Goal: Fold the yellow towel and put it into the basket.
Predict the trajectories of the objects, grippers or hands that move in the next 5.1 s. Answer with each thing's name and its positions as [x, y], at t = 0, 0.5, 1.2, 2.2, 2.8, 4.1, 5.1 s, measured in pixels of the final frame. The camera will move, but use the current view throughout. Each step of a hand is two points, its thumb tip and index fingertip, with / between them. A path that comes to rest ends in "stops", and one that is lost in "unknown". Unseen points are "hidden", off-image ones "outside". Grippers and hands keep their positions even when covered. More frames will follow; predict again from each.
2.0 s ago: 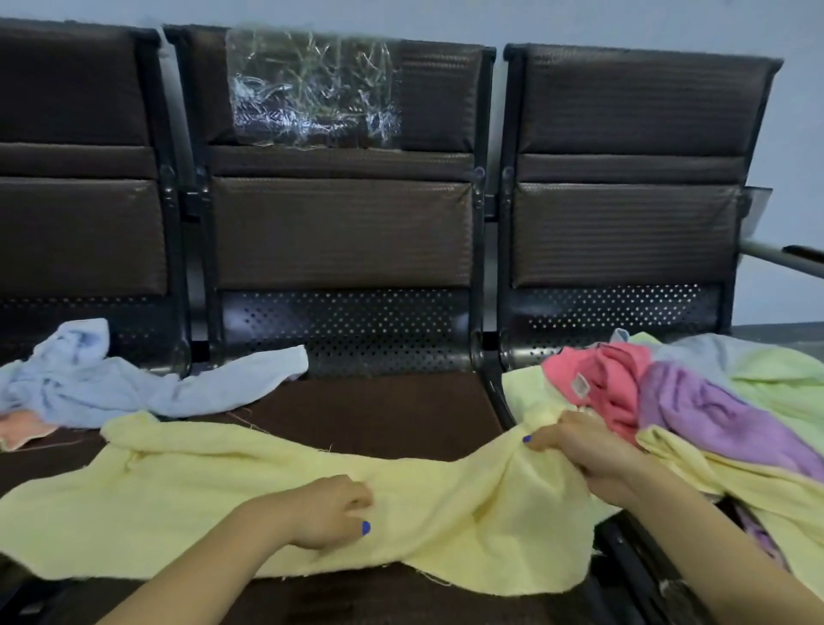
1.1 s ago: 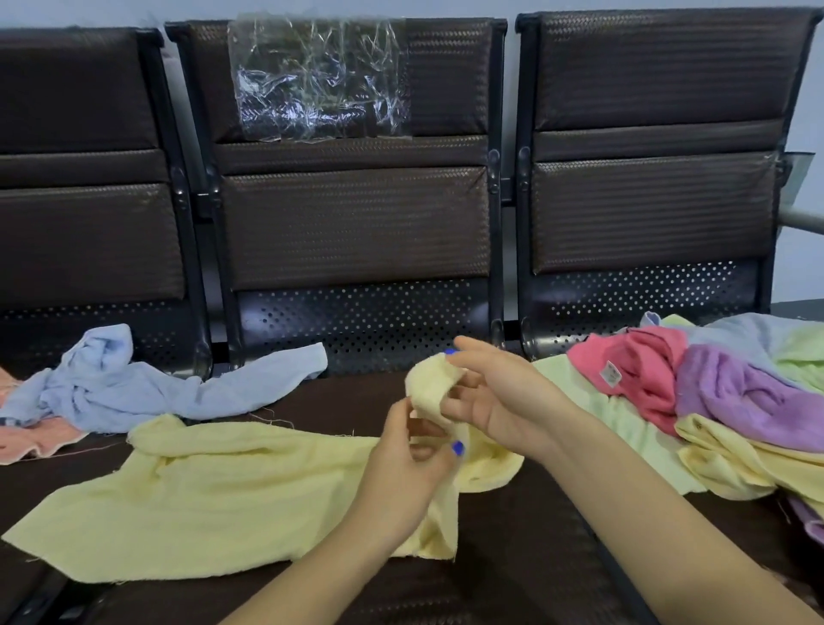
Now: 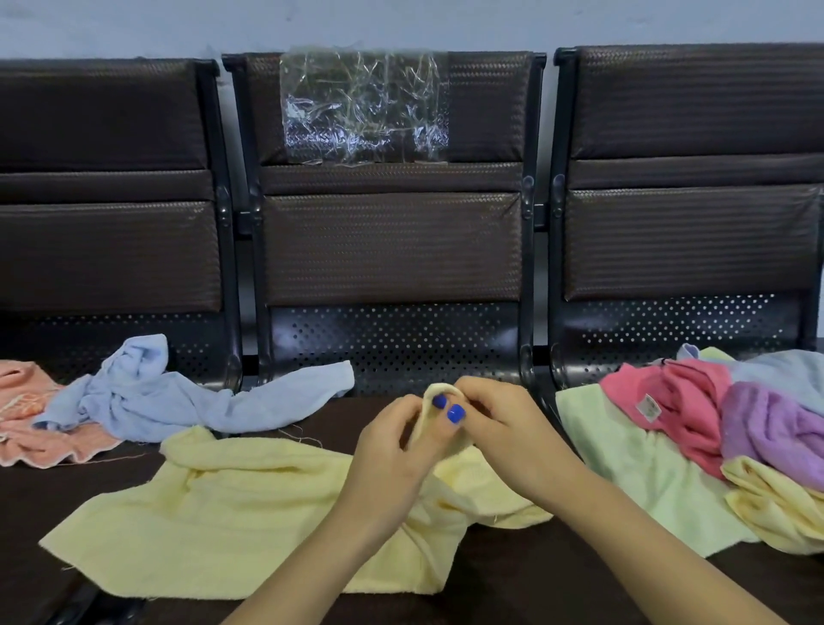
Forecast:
pale yellow towel: [296, 505] [311, 501] [402, 511] [430, 468] [415, 495] [433, 493] [431, 472]
left hand: [468, 404]/[448, 428] [472, 426]/[471, 436] [426, 445]/[421, 466] [407, 456]/[375, 476] [388, 462]/[375, 489] [411, 422]/[422, 407] [400, 407]/[403, 384]
right hand: [440, 399]/[463, 430] [454, 384]/[472, 413] [587, 379]/[597, 403] [539, 373]/[561, 390] [487, 435]/[468, 424] [449, 395]/[438, 385] [439, 403]/[427, 390]

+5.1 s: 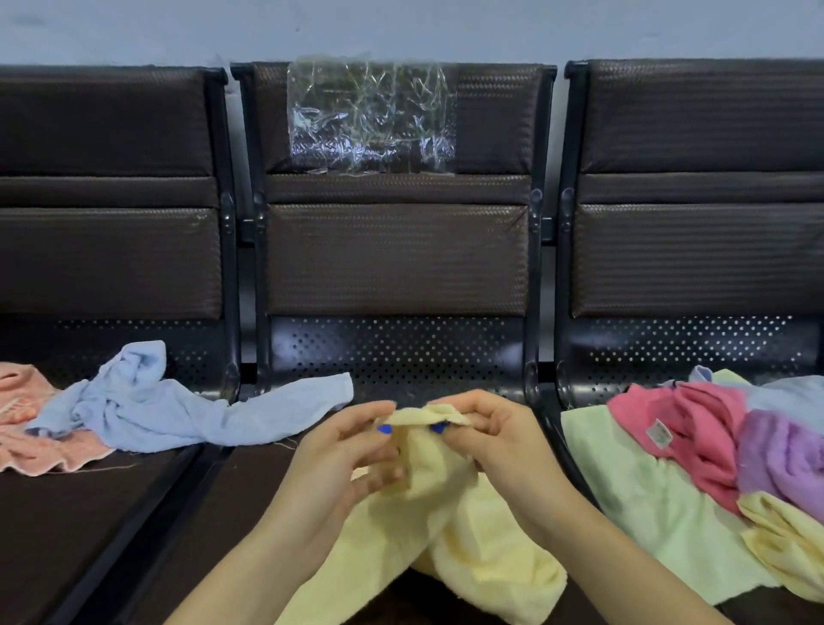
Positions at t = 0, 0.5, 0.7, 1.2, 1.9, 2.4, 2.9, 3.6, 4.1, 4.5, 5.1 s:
pale yellow towel: [425, 503] [439, 525] [425, 545] [435, 544] [431, 554] [427, 553] [394, 531] [417, 497] [421, 483] [455, 573] [417, 616]
left hand: [395, 431]/[399, 406] [465, 451]/[428, 449] [460, 452]/[419, 456] [463, 459]/[437, 456] [459, 456]/[457, 475] [436, 430]/[433, 461] [322, 371]/[337, 399] [214, 379]/[230, 409] [210, 375]/[232, 402] [156, 396]/[173, 432] [261, 491]/[270, 507]
right hand: [436, 427]/[423, 413] [436, 452]/[433, 442] [438, 467]/[433, 463] [437, 476]/[447, 470] [430, 471]/[472, 465] [415, 470]/[455, 509] [403, 513]/[455, 526] [526, 471]/[604, 479] [595, 444]/[648, 459] [666, 417]/[685, 403] [559, 486]/[568, 474]

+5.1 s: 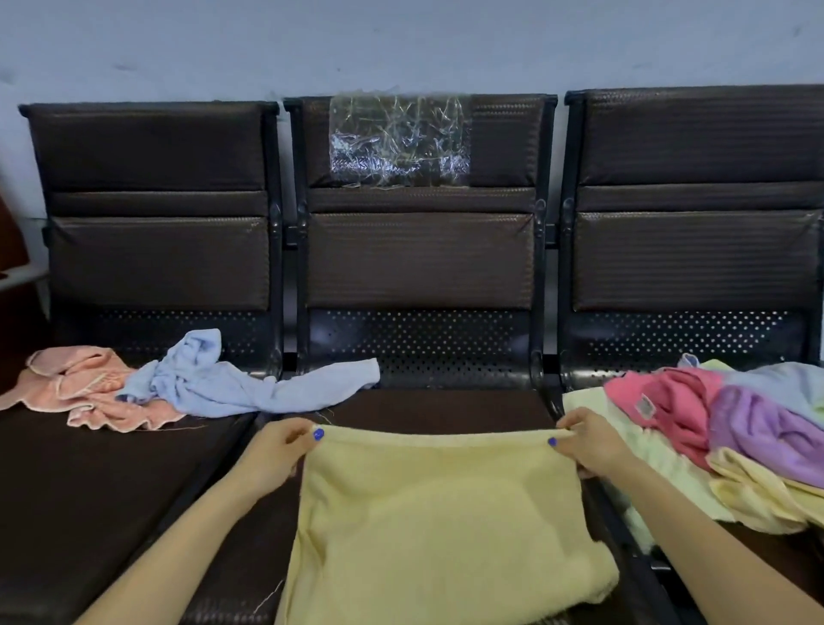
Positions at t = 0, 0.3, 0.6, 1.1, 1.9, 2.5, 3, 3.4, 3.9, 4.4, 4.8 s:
pale yellow towel: [438, 531] [435, 513] [435, 514] [440, 497] [438, 486] [426, 482] [437, 475] [427, 502] [431, 500] [438, 505] [440, 486]
left hand: [317, 433]/[324, 445] [308, 420]/[312, 429] [319, 441]/[330, 434] [322, 418]/[327, 415] [368, 442]/[371, 454] [405, 598]/[379, 599] [275, 454]/[253, 471] [304, 597]/[272, 609] [257, 561]/[291, 543] [255, 517]/[252, 515] [270, 454]/[275, 463]
right hand: [554, 441]/[562, 432] [530, 418]/[536, 416] [518, 421]/[519, 417] [530, 416]/[544, 425] [521, 449]/[538, 459] [535, 492]/[541, 495] [566, 429]/[574, 443] [544, 546]/[580, 545] [585, 481]/[556, 489] [608, 538]/[578, 525] [598, 433]/[582, 435]

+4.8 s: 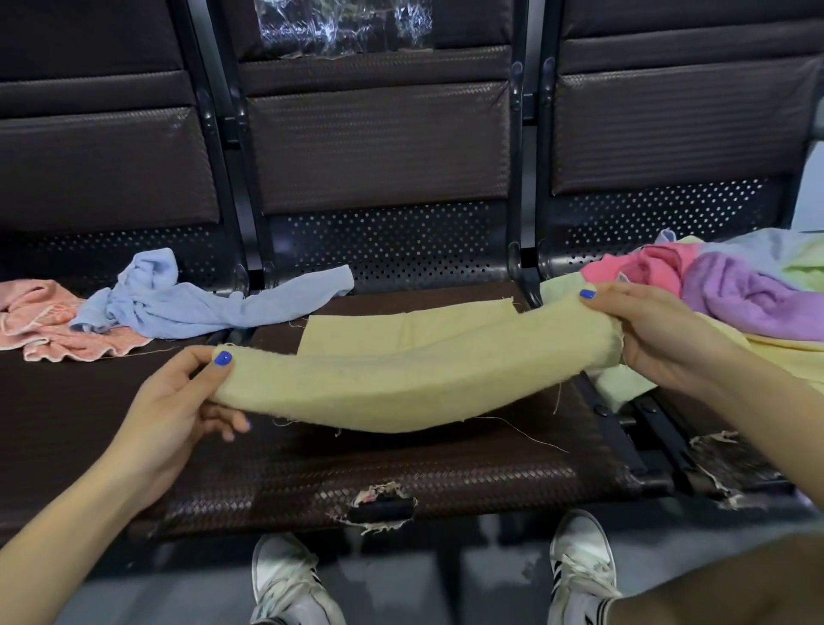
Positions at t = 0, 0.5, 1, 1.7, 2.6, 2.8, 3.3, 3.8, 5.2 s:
pale yellow towel: [418, 367] [426, 419] [427, 419] [427, 422] [426, 418] [426, 418] [426, 418] [419, 422] [417, 365]
left hand: [235, 354]/[243, 363] [233, 522]/[229, 498] [202, 522]/[212, 485] [267, 535]/[267, 537] [265, 409]/[266, 378] [280, 420]/[270, 384] [332, 536]/[354, 532] [340, 525]/[358, 522] [305, 363]/[304, 366]
right hand: [577, 302]/[561, 306] [606, 432]/[578, 417] [638, 481]/[619, 481] [600, 488]/[620, 515] [524, 379]/[523, 347] [537, 380]/[543, 346] [528, 502]/[476, 510] [560, 485]/[508, 461] [504, 334]/[522, 330]

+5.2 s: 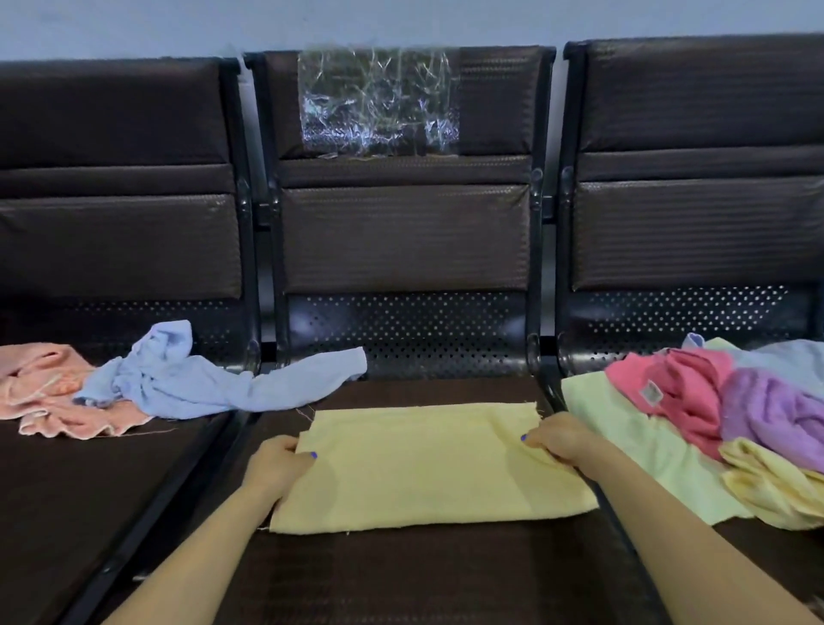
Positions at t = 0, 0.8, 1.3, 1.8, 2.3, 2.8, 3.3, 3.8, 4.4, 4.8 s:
pale yellow towel: [427, 466] [431, 470] [433, 466] [434, 462] [430, 457] [452, 483] [461, 528] [458, 531] [461, 528] [462, 526]
left hand: [307, 460]/[306, 465] [298, 424]/[294, 405] [313, 436]/[293, 412] [303, 443]/[284, 418] [328, 477]/[303, 479] [341, 526]/[330, 526] [348, 587]/[346, 595] outside outside outside
right hand: [525, 443]/[545, 442] [531, 415]/[536, 421] [530, 414]/[530, 417] [536, 413]/[542, 422] [531, 446]/[550, 447] [585, 490]/[593, 493] [624, 511]/[633, 523] [626, 512]/[652, 539] [636, 531]/[637, 548] [657, 549]/[637, 558]

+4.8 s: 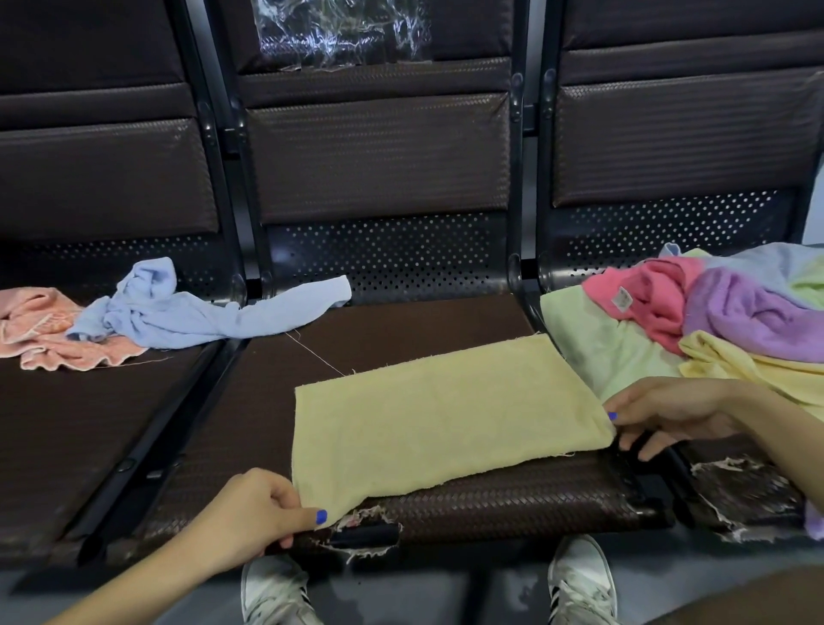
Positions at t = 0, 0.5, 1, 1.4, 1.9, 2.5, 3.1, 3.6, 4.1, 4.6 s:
pale yellow towel: [440, 421] [439, 422] [438, 421] [439, 422] [436, 423] [410, 419] [372, 426] [367, 427] [368, 442] [370, 441]
left hand: [330, 511]/[295, 531] [301, 522]/[279, 532] [297, 520]/[275, 527] [329, 510]/[299, 526] [298, 396]/[304, 411] [381, 359]/[394, 356] [315, 402]/[315, 395] [295, 393]/[303, 372] [309, 437]/[301, 459] [305, 469]/[304, 475]
right hand: [612, 428]/[595, 437] [607, 430]/[599, 435] [620, 422]/[622, 439] [595, 426]/[610, 442] [577, 427]/[575, 420] [458, 343]/[437, 328] [292, 468]/[302, 432] [284, 475]/[285, 446] [402, 393]/[433, 402] [425, 417]/[427, 411]

